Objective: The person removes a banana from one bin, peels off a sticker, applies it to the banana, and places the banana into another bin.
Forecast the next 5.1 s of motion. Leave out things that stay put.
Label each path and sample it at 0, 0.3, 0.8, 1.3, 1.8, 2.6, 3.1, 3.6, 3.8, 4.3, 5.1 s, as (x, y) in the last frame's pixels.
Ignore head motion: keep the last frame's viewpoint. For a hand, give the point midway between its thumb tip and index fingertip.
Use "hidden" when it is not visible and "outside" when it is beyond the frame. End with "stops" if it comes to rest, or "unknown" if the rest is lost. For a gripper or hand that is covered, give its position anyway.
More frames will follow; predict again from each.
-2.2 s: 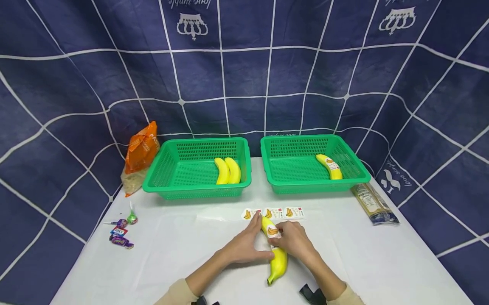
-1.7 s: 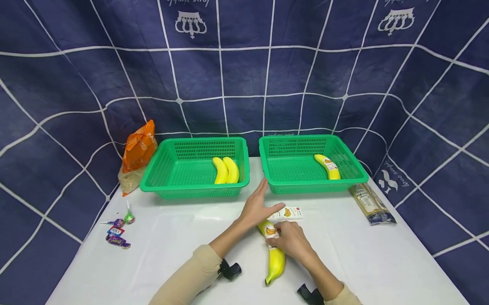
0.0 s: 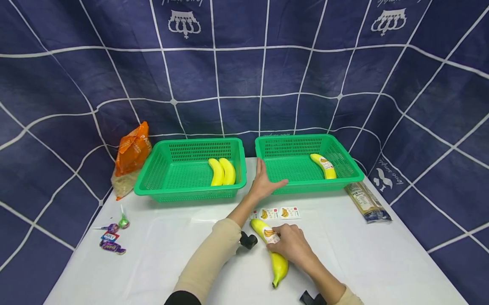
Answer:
yellow banana with label: (276, 251) (285, 245) (304, 225) (312, 175) (315, 156) (316, 157) (313, 161) (315, 162) (314, 162) (310, 164) (309, 164)
right hand: (268, 243) (277, 239) (297, 219) (309, 171) (311, 152) (312, 154) (313, 159) (317, 161) (316, 163) (314, 166) (314, 166)

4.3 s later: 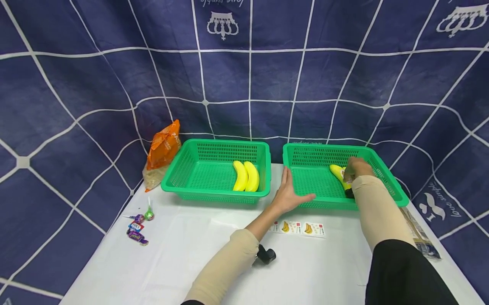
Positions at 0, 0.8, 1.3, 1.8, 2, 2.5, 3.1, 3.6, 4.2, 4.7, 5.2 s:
left hand: (300, 181) (299, 181) (299, 181) (299, 181) (300, 181) (299, 181) (232, 174) (179, 173) (171, 175) stops
right hand: (348, 181) (348, 181) (348, 177) (348, 170) (348, 170) (341, 164) (330, 166) (320, 167) (309, 168) (288, 165) (258, 164)

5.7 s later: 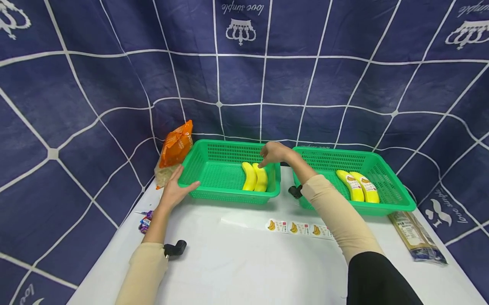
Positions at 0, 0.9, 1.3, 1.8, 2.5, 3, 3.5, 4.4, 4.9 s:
yellow banana: (251, 176) (251, 176) (251, 176) (248, 176) (247, 176) (250, 168) (261, 164) (295, 195) (299, 235)
right hand: (256, 162) (245, 162) (247, 170) (244, 174) (244, 172) (247, 162) (258, 161) (291, 195) (295, 232)

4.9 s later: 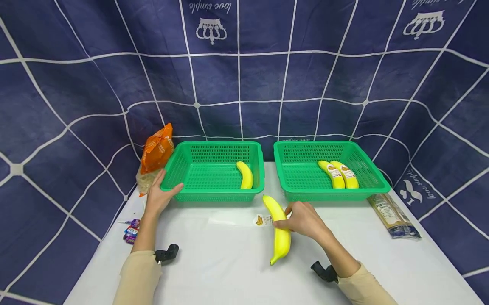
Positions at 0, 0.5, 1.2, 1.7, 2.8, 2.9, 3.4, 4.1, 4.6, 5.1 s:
yellow banana: (281, 228) (287, 248) (289, 251) (289, 252) (290, 253) stops
left hand: (166, 177) (166, 177) (165, 177) (169, 182) (250, 234) (249, 233) (246, 234) (245, 234) (242, 235) (239, 235)
right hand: (278, 225) (285, 247) (286, 251) (286, 251) (285, 251) (285, 251) (285, 251) (285, 239) (254, 224) (249, 224)

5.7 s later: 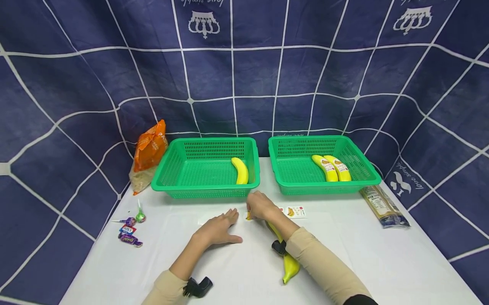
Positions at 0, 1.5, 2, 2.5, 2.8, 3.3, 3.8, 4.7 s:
white sticker with banana picture: (251, 215) (259, 216) (262, 214) (269, 216) (271, 216) (275, 221) (285, 228) (291, 238)
left hand: (237, 229) (237, 230) (236, 230) (240, 227) (255, 230) (278, 235) (286, 239) unknown
right hand: (248, 218) (254, 212) (257, 209) (265, 211) (268, 211) (275, 216) (285, 224) (292, 235)

